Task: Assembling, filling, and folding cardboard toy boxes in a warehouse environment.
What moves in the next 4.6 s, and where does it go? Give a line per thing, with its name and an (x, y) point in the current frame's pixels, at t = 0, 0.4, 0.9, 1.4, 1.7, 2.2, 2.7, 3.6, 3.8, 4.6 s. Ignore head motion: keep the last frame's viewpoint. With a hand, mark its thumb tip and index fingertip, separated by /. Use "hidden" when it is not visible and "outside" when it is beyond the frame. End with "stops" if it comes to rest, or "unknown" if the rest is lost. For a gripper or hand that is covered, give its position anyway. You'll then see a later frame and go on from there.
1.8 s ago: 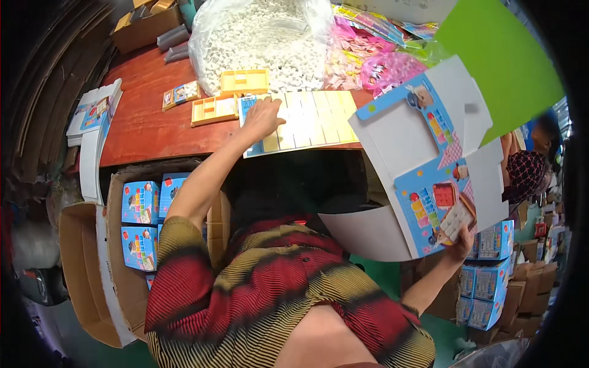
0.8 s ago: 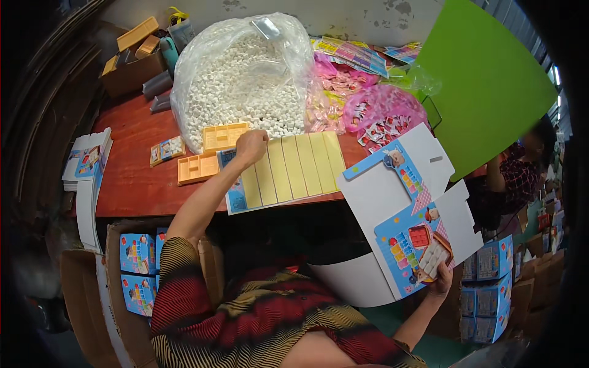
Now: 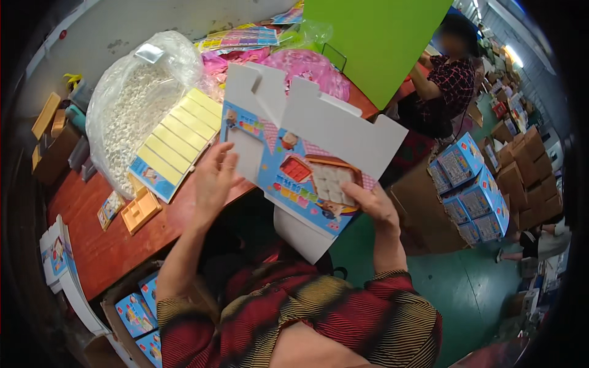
blue printed cardboard toy box: (304, 156) (243, 186) (252, 231) (258, 247) (260, 247) (258, 238) (240, 235) (226, 239) (233, 241) (241, 238)
left hand: (237, 156)/(234, 146) (229, 186)/(202, 152) (260, 255)/(252, 247) (276, 263)/(263, 254) (279, 267)/(267, 256) (230, 286)/(227, 280) (227, 271)/(222, 266) (227, 274)/(225, 271) (229, 278)/(222, 275) (223, 258)/(220, 271)
right hand: (345, 190)/(339, 162) (280, 238)/(267, 213) (323, 277)/(303, 272) (292, 266)/(268, 240) (297, 261)/(274, 235) (319, 208)/(308, 208) (278, 197)/(274, 200) (285, 237)/(270, 229) (286, 249)/(285, 237) (277, 240)/(281, 230)

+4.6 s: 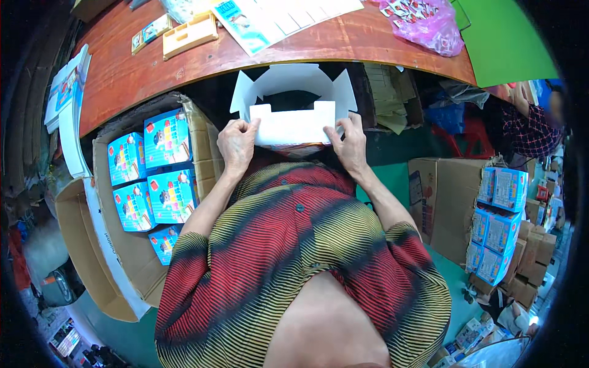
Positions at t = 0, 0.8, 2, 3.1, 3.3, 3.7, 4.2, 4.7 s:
blue printed cardboard toy box: (293, 110) (294, 107) (304, 103) (303, 112) stops
left hand: (260, 123)/(249, 136) (269, 124)/(246, 101) (293, 107)/(276, 62) (283, 111)/(275, 84) (284, 118)/(266, 88) (275, 108)/(278, 98) (276, 122)/(287, 112) (277, 121)/(289, 112)
right hand: (328, 133)/(338, 125) (334, 124)/(325, 99) (318, 101)/(338, 55) (309, 111)/(303, 75) (312, 110)/(306, 72) (309, 114)/(303, 68) (308, 117)/(299, 70) (302, 121)/(293, 71)

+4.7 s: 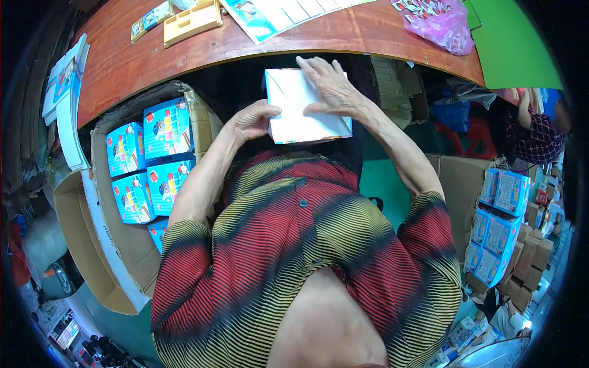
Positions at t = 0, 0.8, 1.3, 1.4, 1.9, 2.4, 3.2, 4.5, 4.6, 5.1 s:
right hand: (309, 112)/(301, 60) (304, 114)/(303, 58) (308, 114)/(306, 60) (308, 112)/(304, 63) (307, 118)/(300, 67) (308, 116)/(303, 67) (308, 118)/(302, 70) (309, 114)/(298, 74) stops

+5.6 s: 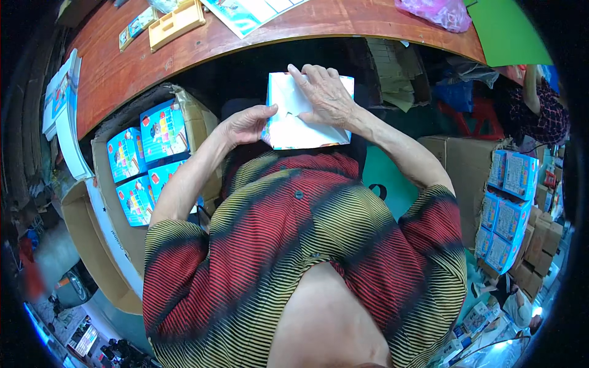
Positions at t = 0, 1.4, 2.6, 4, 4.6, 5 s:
blue printed cardboard toy box: (308, 110) (303, 108) (298, 115) hidden (79, 273) (90, 252)
right hand: (306, 116)/(293, 69) (322, 107)/(303, 65) (328, 105)/(319, 75) (264, 29)/(258, 10) (272, 41)/(263, 28) (285, 41)/(275, 28)

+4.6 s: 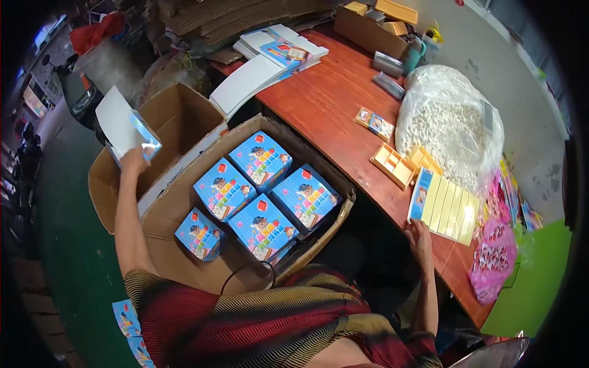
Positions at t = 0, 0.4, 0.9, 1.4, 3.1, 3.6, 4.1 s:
blue printed cardboard toy box: (129, 131) (160, 150) stops
blue printed cardboard toy box: (273, 60) (273, 60) (276, 61) (278, 61) hidden (458, 267) (493, 270)
left hand: (149, 164)/(143, 156) (245, 110)/(236, 91) (246, 108)/(241, 104) (253, 93)/(252, 94) unknown
right hand: (408, 233)/(413, 221) (412, 240)/(416, 228) (415, 244)/(418, 231) (411, 243)/(417, 226) (395, 259)/(428, 228) (463, 281)/(465, 277) (490, 303)/(490, 289)

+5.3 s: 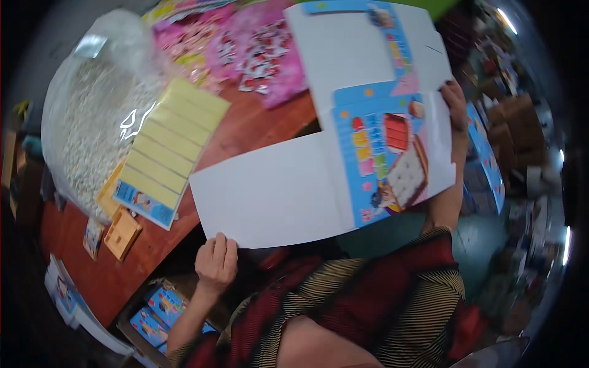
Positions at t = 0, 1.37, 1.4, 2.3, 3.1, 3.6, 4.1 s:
blue printed cardboard toy box: (368, 129) (260, 267) (260, 268) (276, 268) (250, 269) (235, 264) (236, 255)
left hand: (234, 246)/(234, 241) (243, 277)/(258, 256) (243, 280)/(258, 258) (277, 304)/(273, 305) (249, 295)/(253, 290) (231, 295)/(234, 293) (241, 289)/(244, 286)
right hand: (441, 84)/(432, 70) (295, 302)/(268, 273) (298, 301)/(269, 273) (335, 213)/(322, 194) (291, 246)/(269, 242) (283, 254)/(279, 240) (289, 240)/(273, 239)

